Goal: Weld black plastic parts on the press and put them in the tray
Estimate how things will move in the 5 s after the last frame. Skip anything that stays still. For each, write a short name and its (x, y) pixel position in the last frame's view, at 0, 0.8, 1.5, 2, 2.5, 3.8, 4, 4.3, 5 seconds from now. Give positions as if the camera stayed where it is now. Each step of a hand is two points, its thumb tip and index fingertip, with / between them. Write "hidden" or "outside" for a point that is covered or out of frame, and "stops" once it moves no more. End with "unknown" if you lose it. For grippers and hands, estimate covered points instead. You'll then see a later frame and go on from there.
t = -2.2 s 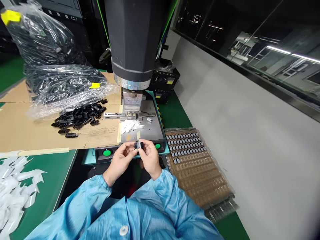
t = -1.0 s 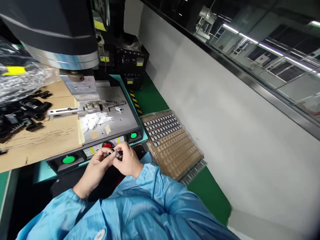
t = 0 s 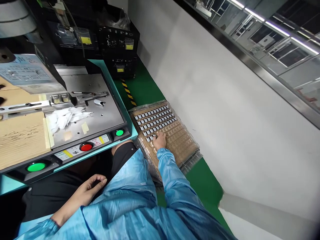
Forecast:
thin white plastic piece: hidden hidden hidden (73, 113) (50, 98) hidden hidden hidden hidden
thin white plastic piece: hidden hidden (87, 109) (85, 113) (76, 97) hidden hidden hidden hidden
left hand: (107, 179)/(106, 181) (106, 177)/(105, 177) (75, 132)/(74, 128) (75, 115)/(80, 113) (50, 99)/(56, 100) outside outside outside outside
right hand: (155, 137)/(158, 134) (158, 133)/(159, 129) (89, 112)/(87, 111) (86, 116)/(83, 114) (86, 101)/(77, 98) (58, 107)/(53, 100) (1, 127)/outside outside (11, 125)/(1, 125)

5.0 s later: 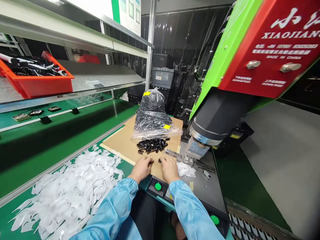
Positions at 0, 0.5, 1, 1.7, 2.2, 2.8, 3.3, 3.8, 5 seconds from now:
small black plastic part: (151, 162) (177, 164) (189, 162) hidden hidden hidden (190, 164) hidden (186, 195)
small black plastic part: (160, 161) (193, 171) (193, 164) hidden hidden hidden (196, 168) (194, 162) (193, 202)
left hand: (151, 164)/(153, 163) (173, 165)/(173, 163) (188, 166)/(190, 163) (153, 189)/(163, 169) (163, 188)/(164, 171) (185, 183)/(179, 165) (186, 166)/(184, 156) unknown
right hand: (164, 163)/(160, 160) (192, 172)/(189, 167) (191, 167)/(191, 164) (213, 222)/(215, 204) (211, 211)/(211, 199) (193, 185)/(193, 176) (194, 170)/(198, 163) (194, 163)/(195, 161) (192, 203)/(193, 196)

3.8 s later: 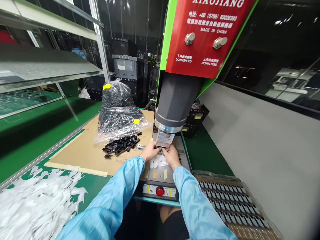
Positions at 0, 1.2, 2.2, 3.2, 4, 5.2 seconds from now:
small black plastic part: hidden (158, 189) (160, 195) (160, 196) (236, 237) hidden
small black plastic part: (165, 149) (168, 193) (172, 198) hidden (238, 235) hidden
right hand: (164, 150)/(165, 147) (163, 190)/(164, 182) (162, 199)/(165, 186) unknown

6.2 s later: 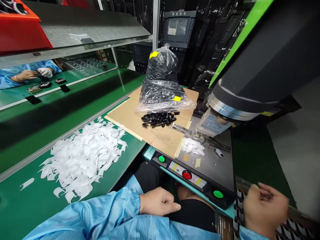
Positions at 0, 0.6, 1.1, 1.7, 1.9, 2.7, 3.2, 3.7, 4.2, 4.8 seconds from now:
thin white plastic piece: hidden hidden hidden hidden hidden (189, 148) (191, 148) (179, 143) (181, 142) (198, 138)
thin white plastic piece: hidden hidden hidden hidden hidden (205, 156) (206, 155) (208, 154) (203, 141) (203, 140)
left hand: (181, 209)/(165, 210) (180, 211)/(165, 208) (180, 207)/(167, 206) (179, 164)/(176, 168) (181, 154)/(179, 152) (191, 152)/(188, 149) (190, 152)/(188, 149) (178, 146)/(176, 144) (175, 144)/(178, 146) (196, 142)/(198, 143)
right hand: (251, 186)/(258, 184) (227, 163)/(230, 163) (225, 163)/(228, 162) (221, 165)/(220, 161) (208, 161)/(207, 156) (209, 159)/(207, 159) (210, 158)/(206, 157) (212, 158)/(207, 153) (200, 146)/(201, 139) (199, 148)/(201, 139)

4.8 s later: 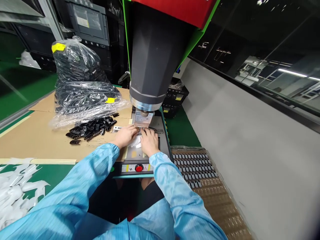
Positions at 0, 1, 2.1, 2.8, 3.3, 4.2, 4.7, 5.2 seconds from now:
small black plastic part: (75, 142) (90, 141) (127, 133) (139, 129) stops
left hand: (137, 133)/(140, 133) (96, 139)/(92, 138) (127, 135)/(128, 132) (128, 143)/(125, 132) (108, 167)/(115, 148) (116, 165)/(116, 149) (116, 165)/(115, 149) (134, 150)/(131, 138)
right hand: (141, 138)/(141, 129) (144, 145)/(143, 140) (147, 133)/(144, 129) (152, 145)/(150, 137) (168, 167)/(164, 152) (146, 146)/(146, 141) (146, 147)/(146, 143) (144, 148)/(146, 144)

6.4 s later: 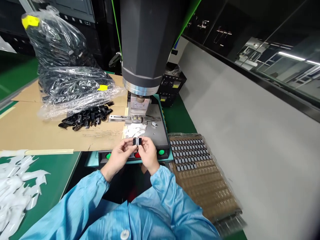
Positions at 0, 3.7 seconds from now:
small black plastic part: (135, 141) (198, 156)
small black plastic part: (140, 141) (200, 155)
right hand: (138, 146)/(139, 139) (196, 153)/(197, 151)

